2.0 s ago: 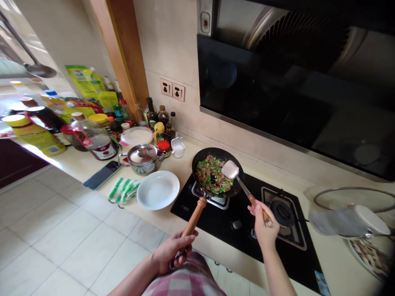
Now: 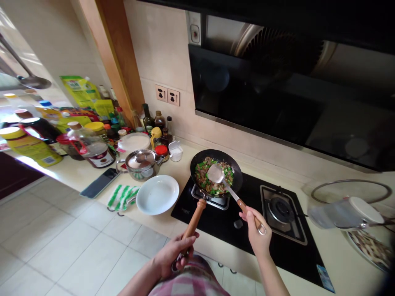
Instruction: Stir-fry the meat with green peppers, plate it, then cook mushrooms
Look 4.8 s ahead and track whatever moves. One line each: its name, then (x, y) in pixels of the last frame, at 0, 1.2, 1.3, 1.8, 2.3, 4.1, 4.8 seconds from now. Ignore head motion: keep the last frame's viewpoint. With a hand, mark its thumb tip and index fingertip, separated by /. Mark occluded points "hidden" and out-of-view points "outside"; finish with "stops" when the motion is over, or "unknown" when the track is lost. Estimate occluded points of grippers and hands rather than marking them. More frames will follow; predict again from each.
black wok with wooden handle: (215, 174) (215, 174) (216, 174) (213, 174) (206, 175) (212, 174) (210, 173)
metal spatula with wooden handle: (234, 195) (236, 203) (236, 203) (216, 182) hidden hidden (230, 167)
left hand: (195, 235)/(197, 235) (193, 234)/(197, 236) (193, 234)/(196, 236) (192, 232)/(196, 236) (188, 233)/(189, 236) stops
right hand: (248, 211)/(246, 207) (237, 231)/(237, 222) (239, 229)/(239, 221) (227, 198)/(223, 194) unknown

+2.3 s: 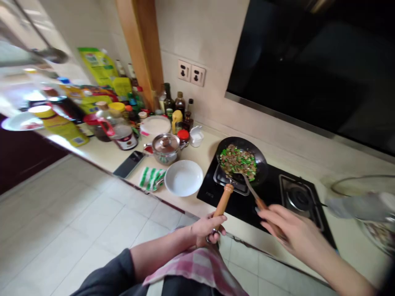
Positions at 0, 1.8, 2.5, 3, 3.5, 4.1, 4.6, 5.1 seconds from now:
metal spatula with wooden handle: hidden hidden (270, 156) (269, 159) (270, 180) (288, 160) (275, 151) (280, 155)

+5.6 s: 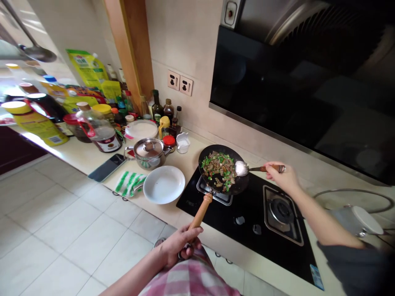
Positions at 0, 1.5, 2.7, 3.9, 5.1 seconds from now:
metal spatula with wooden handle: (257, 169) (253, 198) (247, 183) (240, 195) (249, 179)
right hand: (265, 167)/(262, 167) (265, 219)/(263, 212) (255, 199)/(253, 195) (247, 219)/(244, 211) (261, 195)/(259, 191)

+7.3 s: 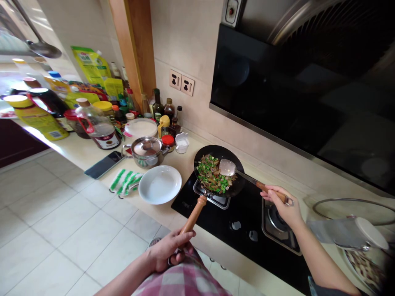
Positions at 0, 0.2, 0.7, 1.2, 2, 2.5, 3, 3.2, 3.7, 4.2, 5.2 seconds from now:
metal spatula with wooden handle: (252, 180) (250, 180) (249, 177) (242, 178) (252, 176) (231, 176) (237, 208) (241, 180) (238, 173) (239, 197) (248, 167)
right hand: (269, 191)/(266, 187) (266, 187)/(264, 185) (266, 182)/(264, 181) (258, 184)/(255, 182) (261, 183)/(259, 181) (243, 194)/(235, 191) (257, 228)/(243, 225) (250, 193)/(244, 189) (244, 178)/(240, 175) (260, 229)/(244, 222) (253, 165)/(251, 165)

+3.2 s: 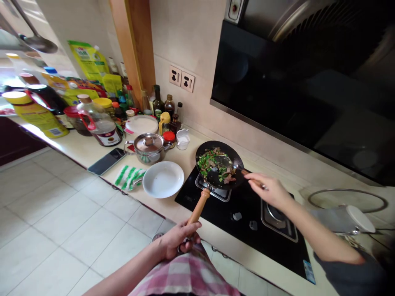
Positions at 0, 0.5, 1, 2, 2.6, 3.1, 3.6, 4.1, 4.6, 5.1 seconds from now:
metal spatula with wooden handle: (243, 172) (240, 166) (241, 187) (249, 160) (246, 173) (247, 173) (252, 164) (228, 171) (232, 196) (242, 165)
right hand: (252, 183)/(246, 180) (245, 169)/(242, 167) (261, 213)/(247, 208) (253, 157)/(252, 158) (255, 161)/(255, 164) (253, 154)/(254, 159) (255, 162)/(254, 163) (236, 184)/(229, 181) (246, 214)/(235, 212) (253, 161)/(249, 162)

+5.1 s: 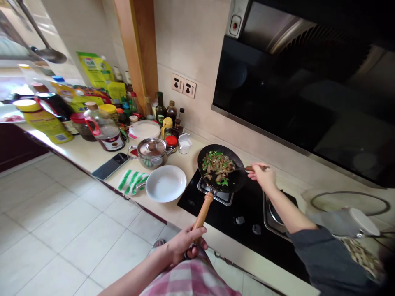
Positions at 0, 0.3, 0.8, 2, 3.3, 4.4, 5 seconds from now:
right hand: (256, 164)/(251, 166) (242, 176)/(237, 173) unknown

